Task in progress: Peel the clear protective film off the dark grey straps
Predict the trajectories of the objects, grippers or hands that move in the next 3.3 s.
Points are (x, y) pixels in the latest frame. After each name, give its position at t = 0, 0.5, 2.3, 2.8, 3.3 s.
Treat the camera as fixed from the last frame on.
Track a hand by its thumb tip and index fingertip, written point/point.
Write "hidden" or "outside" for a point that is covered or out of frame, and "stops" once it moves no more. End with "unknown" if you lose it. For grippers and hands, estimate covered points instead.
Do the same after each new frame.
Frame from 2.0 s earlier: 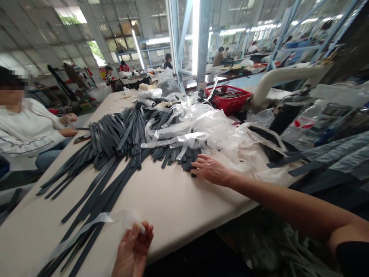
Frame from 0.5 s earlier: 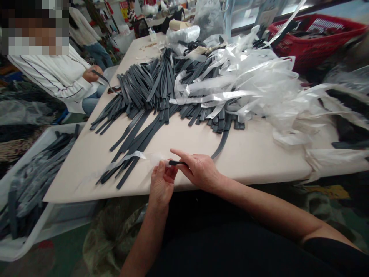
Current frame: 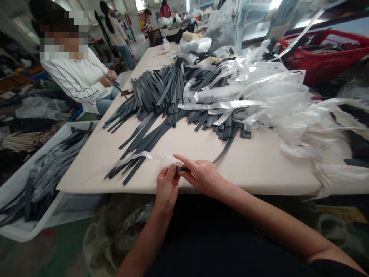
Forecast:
dark grey strap: (224, 152) (226, 157) (177, 190) (178, 199) (155, 222)
clear plastic film sleeve: (134, 157) (124, 164) (146, 179) (154, 185) (146, 214)
left hand: (172, 164)/(173, 166) (165, 173)/(169, 171) (161, 183)/(168, 181) (173, 194)/(183, 182) (102, 162)/(108, 155)
right hand: (185, 171)/(177, 156) (200, 177)/(188, 166) unknown

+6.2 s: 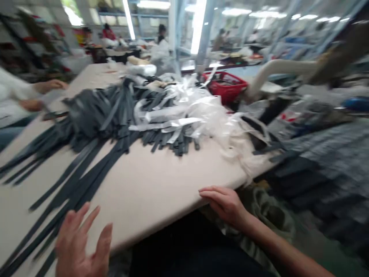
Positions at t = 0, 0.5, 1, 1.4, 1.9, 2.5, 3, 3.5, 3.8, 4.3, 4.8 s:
clear plastic film sleeve: hidden hidden hidden (181, 158) (143, 162) (132, 164) (138, 171) (143, 173) (146, 172) (58, 215) outside
right hand: (211, 200)/(202, 198) (260, 174)/(254, 164) (223, 152)/(216, 152) (179, 153)/(171, 155) (138, 125)/(133, 129) (142, 124)/(139, 125) (134, 161)/(133, 166) (140, 157)/(138, 162) (141, 157)/(138, 163) (143, 177)/(140, 180) (139, 168)/(135, 171)

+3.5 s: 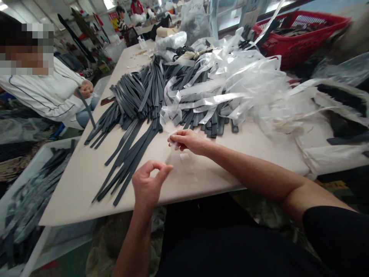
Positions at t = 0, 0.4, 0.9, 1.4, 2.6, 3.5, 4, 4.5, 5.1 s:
dark grey strap: hidden hidden hidden hidden (140, 159) (129, 137) (163, 206) (171, 222) (174, 214)
clear plastic film sleeve: (173, 152) (176, 151) (115, 175) (38, 206) (56, 217) (41, 218) (41, 213) (41, 213) (57, 208)
left hand: (169, 171)/(164, 176) (182, 164)/(182, 168) unknown
right hand: (170, 137)/(168, 142) (170, 138)/(168, 143) (173, 156)/(170, 158) (169, 148)/(166, 150) (118, 199)/(124, 199) (138, 111)/(135, 113) unknown

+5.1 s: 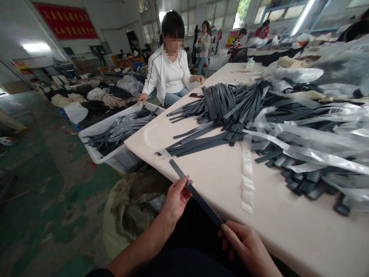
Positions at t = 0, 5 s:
dark grey strap: (216, 219) (181, 220)
clear plastic film sleeve: (152, 143) (162, 220)
left hand: (185, 178)/(186, 178) (123, 184)/(126, 188)

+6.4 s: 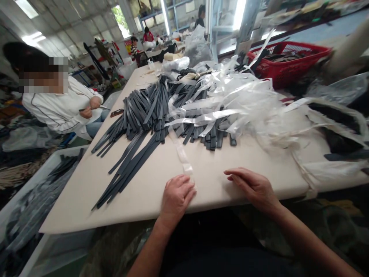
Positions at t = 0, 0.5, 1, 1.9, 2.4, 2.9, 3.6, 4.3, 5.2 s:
clear plastic film sleeve: (182, 154) (189, 165) (186, 158) (108, 228) (115, 266) (111, 272) outside (85, 263) (47, 273)
dark grey strap: hidden hidden hidden hidden hidden (135, 157) (145, 177) (145, 175) (118, 224)
left hand: (195, 192)/(195, 185) (191, 203)/(198, 202) (199, 208)/(200, 206) unknown
right hand: (233, 177)/(226, 174) (191, 186)/(191, 204) (187, 193)/(184, 200) (183, 151)/(178, 156) (130, 176)/(121, 180) (118, 187)/(120, 186) (114, 232)/(122, 229) (116, 229)/(124, 227) (109, 233)/(93, 231)

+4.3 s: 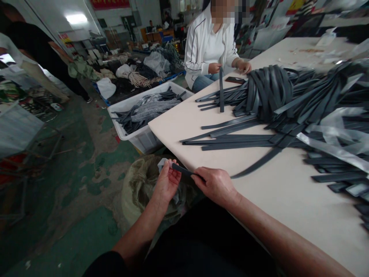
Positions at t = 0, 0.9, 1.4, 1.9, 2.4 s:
clear plastic film sleeve: (162, 168) (150, 153) (137, 168) (165, 164) (178, 169)
dark grey strap: (254, 167) (206, 178) (196, 183) (229, 214) (244, 250)
left hand: (167, 161)/(169, 161) (163, 160)/(167, 160) (161, 160)/(161, 161) (174, 169)/(174, 169) (179, 170)/(181, 170)
right hand: (195, 175)/(197, 179) (199, 176)/(190, 162) unknown

